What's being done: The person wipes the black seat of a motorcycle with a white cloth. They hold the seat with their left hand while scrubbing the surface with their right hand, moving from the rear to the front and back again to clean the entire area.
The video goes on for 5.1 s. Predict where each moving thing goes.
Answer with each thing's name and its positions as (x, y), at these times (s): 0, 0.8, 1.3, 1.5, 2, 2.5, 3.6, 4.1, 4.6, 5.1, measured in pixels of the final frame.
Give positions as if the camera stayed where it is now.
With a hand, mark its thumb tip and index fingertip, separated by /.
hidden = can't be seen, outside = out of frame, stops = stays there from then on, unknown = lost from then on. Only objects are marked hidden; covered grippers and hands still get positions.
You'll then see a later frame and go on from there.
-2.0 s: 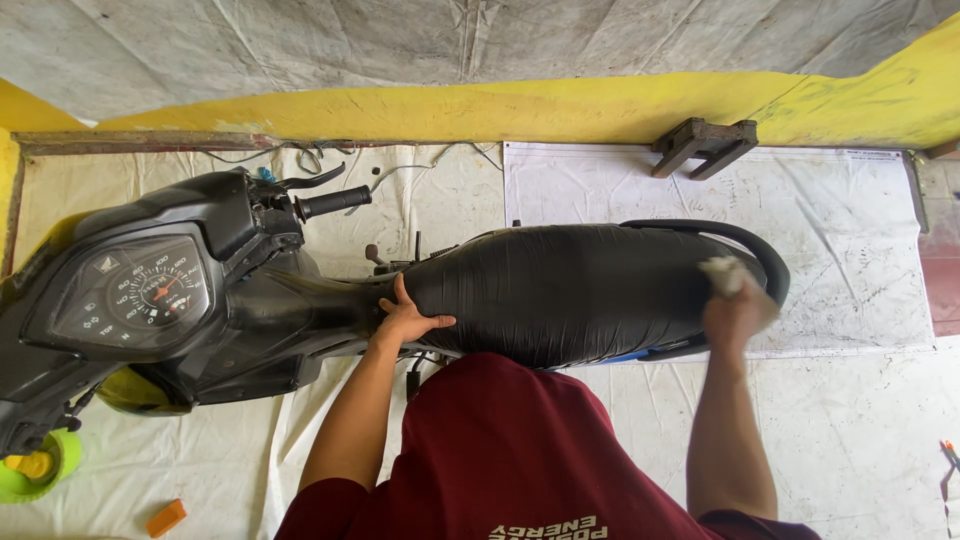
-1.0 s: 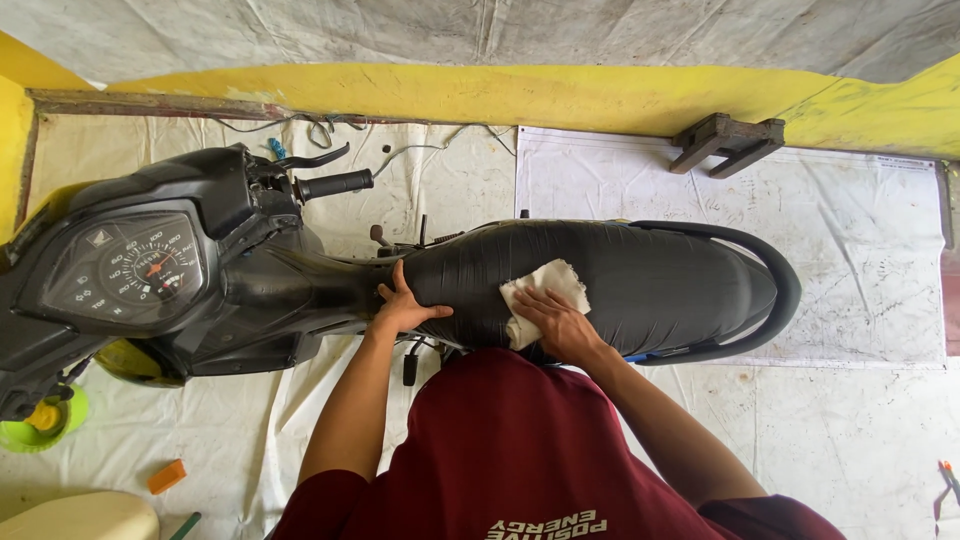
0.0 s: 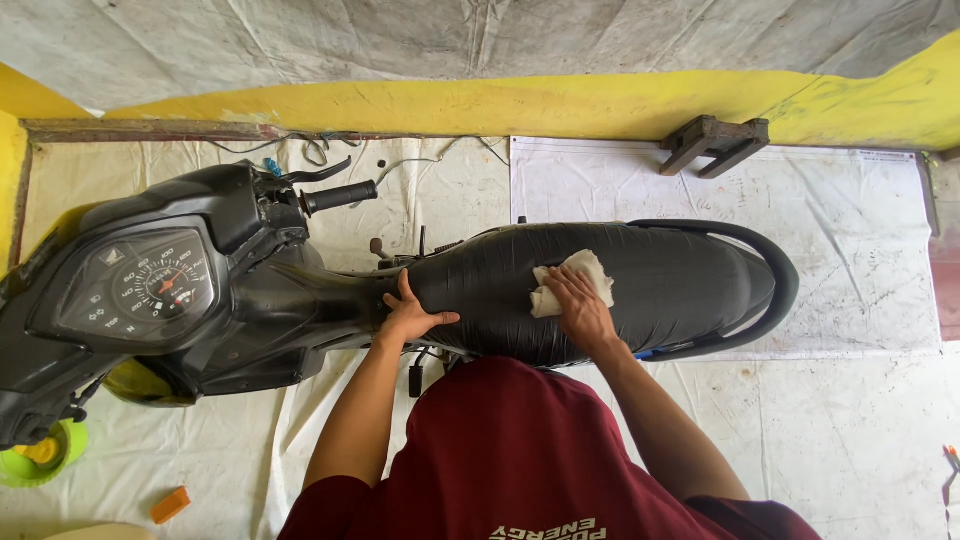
white cloth: (571, 283) (713, 262) (486, 291) (443, 326) (437, 317) (426, 273) (626, 227) (600, 217) (720, 265) (627, 194)
left hand: (457, 319)/(396, 269) (456, 312)/(398, 272) (428, 310)/(428, 301) (378, 313)/(432, 305) (428, 295)/(432, 292) (478, 282)/(436, 248) (667, 225)/(667, 208) (586, 187)/(591, 190) (713, 282)/(755, 272) (628, 181)/(614, 171)
right hand: (571, 307)/(547, 275) (683, 271)/(709, 251) (475, 329)/(461, 289) (449, 318)/(438, 292) (495, 305)/(515, 258) (723, 264)/(760, 240) (758, 270)/(788, 243) (756, 275)/(785, 250) stops

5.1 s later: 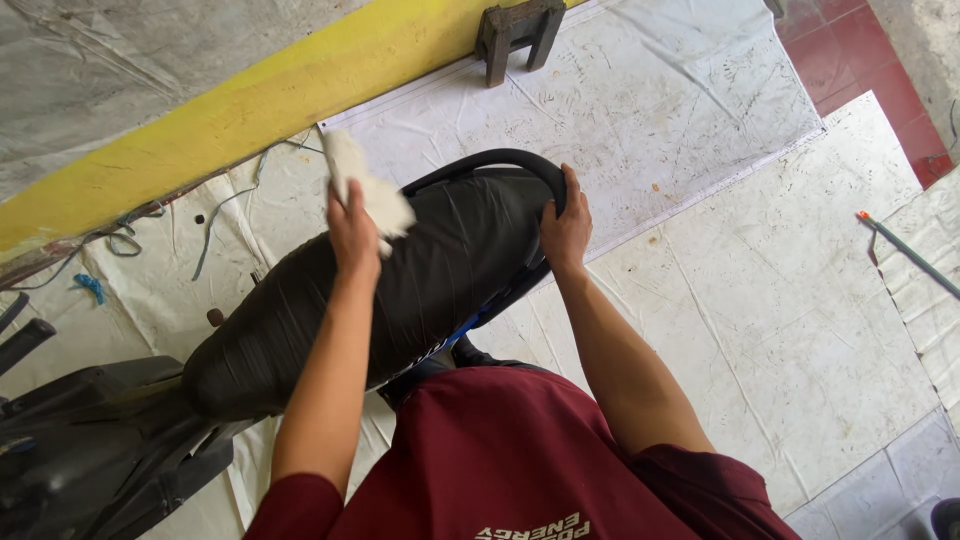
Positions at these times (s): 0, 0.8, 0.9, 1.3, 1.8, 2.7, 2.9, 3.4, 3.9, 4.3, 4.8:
white cloth: (369, 189) (473, 262) (462, 256) (506, 265) (553, 156) (501, 235) (421, 305) (510, 192) (332, 358) (375, 239) (313, 304)
left hand: (352, 180)/(345, 169) (456, 254)/(460, 236) (443, 247)/(448, 229) (501, 277)/(468, 241) (424, 309)/(382, 280) (391, 324)/(350, 301) (359, 326)/(321, 302) (297, 350)/(232, 341) (287, 361)/(217, 357) (271, 361)/(215, 347) (273, 362)/(225, 350)
right hand: (552, 205)/(567, 164) (571, 191)/(590, 156) (578, 183)/(598, 159) (505, 243)/(478, 229) (545, 180)/(555, 161) (501, 241)/(478, 216) (430, 316)/(415, 298) (517, 210)/(524, 185) (352, 353)/(326, 339) (395, 260)/(377, 234) (330, 324)/(319, 290)

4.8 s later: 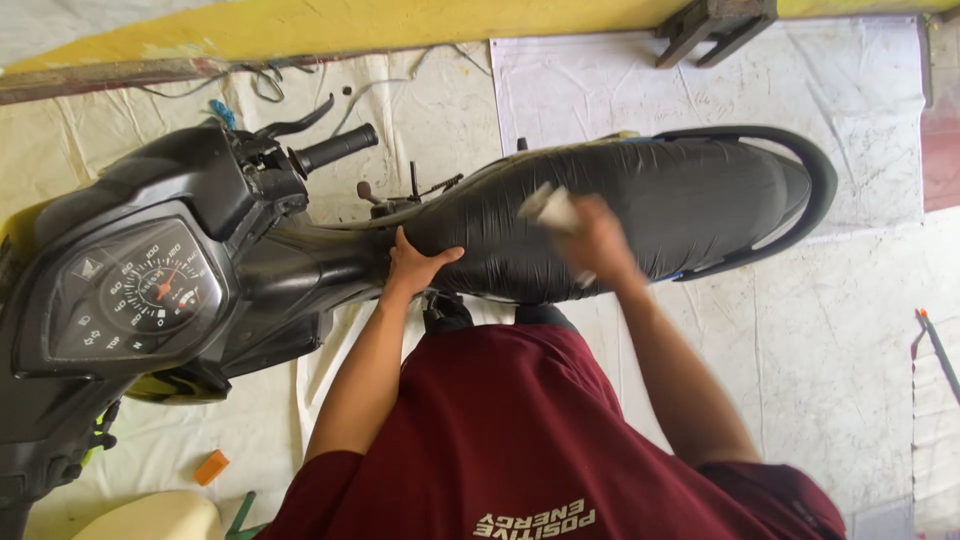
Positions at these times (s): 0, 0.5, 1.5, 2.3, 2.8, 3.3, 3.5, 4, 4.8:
white cloth: (552, 212) (463, 265) (507, 205) (660, 192) (491, 269) (714, 187) (611, 245) (764, 172) (670, 171)
left hand: (460, 252)/(396, 224) (452, 258)/(397, 221) (423, 251)/(412, 236) (452, 260)/(429, 212) (450, 272)/(426, 217) (443, 244)/(401, 236) (449, 234)/(404, 229) (448, 240)/(401, 232) (436, 230)/(390, 240)
right hand: (559, 236)/(568, 201) (499, 275)/(492, 250) (501, 199)/(503, 185) (662, 212)/(672, 197) (521, 265)/(506, 238) (713, 209)/(729, 176) (629, 239)/(618, 223) (767, 185)/(769, 174) (667, 189)/(675, 162)

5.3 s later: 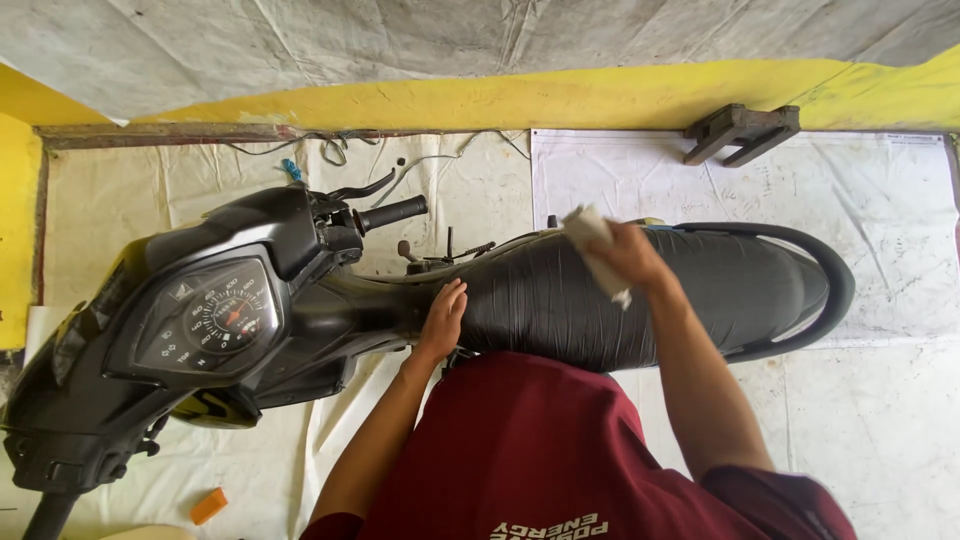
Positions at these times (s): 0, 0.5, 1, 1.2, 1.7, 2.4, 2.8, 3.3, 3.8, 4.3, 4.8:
white cloth: (597, 251) (455, 310) (552, 255) (488, 301) (554, 257) (452, 297) (480, 272) (648, 302) (486, 296) (629, 318) (604, 307)
left hand: (462, 296)/(458, 280) (422, 286)/(451, 281) (436, 284)/(448, 284) (435, 280)/(444, 279) (465, 303)/(448, 283) (428, 282)/(415, 283) (482, 281)/(469, 271) (637, 328)/(655, 297) (490, 318)/(483, 286) (615, 329)/(649, 318) (597, 322)/(624, 299)
right hand: (588, 246)/(587, 233) (465, 317)/(461, 307) (555, 263)/(543, 241) (498, 314)/(483, 288) (549, 266)/(533, 241) (531, 310)/(533, 272) (717, 298)/(725, 275) (741, 285)/(762, 261) (741, 279)/(759, 251) (745, 281)/(763, 255) (751, 283)/(769, 259)

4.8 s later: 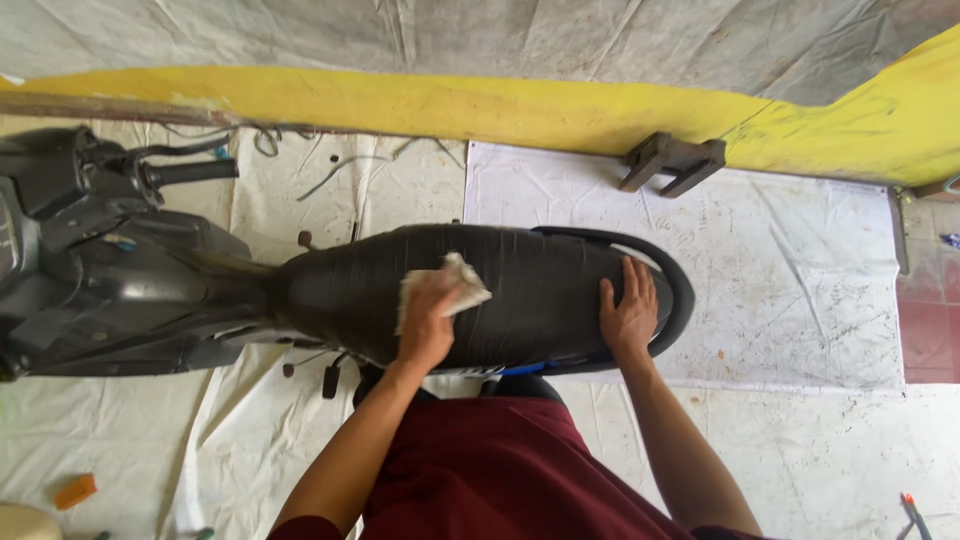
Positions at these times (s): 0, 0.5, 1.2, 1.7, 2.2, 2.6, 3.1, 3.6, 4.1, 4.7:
white cloth: (447, 291) (331, 264) (445, 305) (604, 273) (631, 274) (546, 288) (567, 270) (591, 258) (587, 259) (450, 303)
left hand: (443, 307)/(465, 284) (325, 283)/(335, 254) (410, 294)/(413, 282) (324, 275)/(288, 259) (399, 307)/(351, 287) (504, 347)/(500, 307) (348, 284)/(318, 260) (318, 263)/(301, 254) (317, 273)/(296, 249) (310, 278)/(281, 266)
right hand: (605, 282)/(626, 258) (593, 282)/(621, 262) (444, 301)/(449, 306) (596, 280)/(596, 266) (639, 301)/(638, 271) (549, 306)/(537, 270) (569, 289)/(570, 265) (586, 277)/(592, 254) (574, 274)/(582, 245) (460, 321)/(444, 281)

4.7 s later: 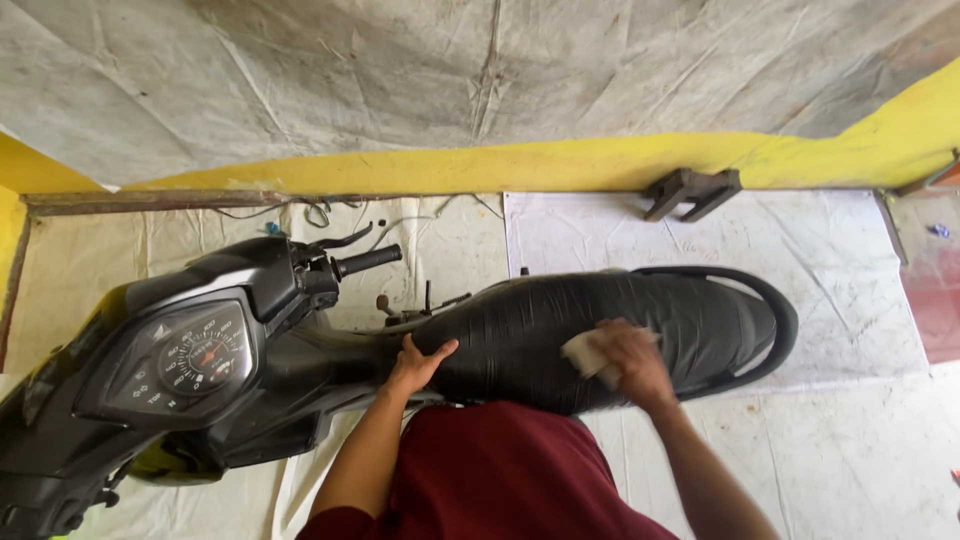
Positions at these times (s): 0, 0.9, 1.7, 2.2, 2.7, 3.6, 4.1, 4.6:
white cloth: (597, 353) (522, 326) (695, 293) (720, 326) (712, 317) (571, 371) (626, 293) (479, 329)
left hand: (451, 346)/(402, 337) (474, 348)/(437, 325) (529, 345)/(485, 324) (639, 332)/(601, 300) (613, 358)/(607, 321) (467, 353)/(439, 321) (448, 348)/(419, 321) (417, 351)/(410, 331)
right hand: (606, 367)/(591, 333) (546, 335)/(516, 317) (709, 306)/(691, 276) (732, 352)/(736, 312) (719, 346)/(726, 307) (591, 386)/(561, 354) (622, 309)/(623, 275) (490, 341)/(454, 311)

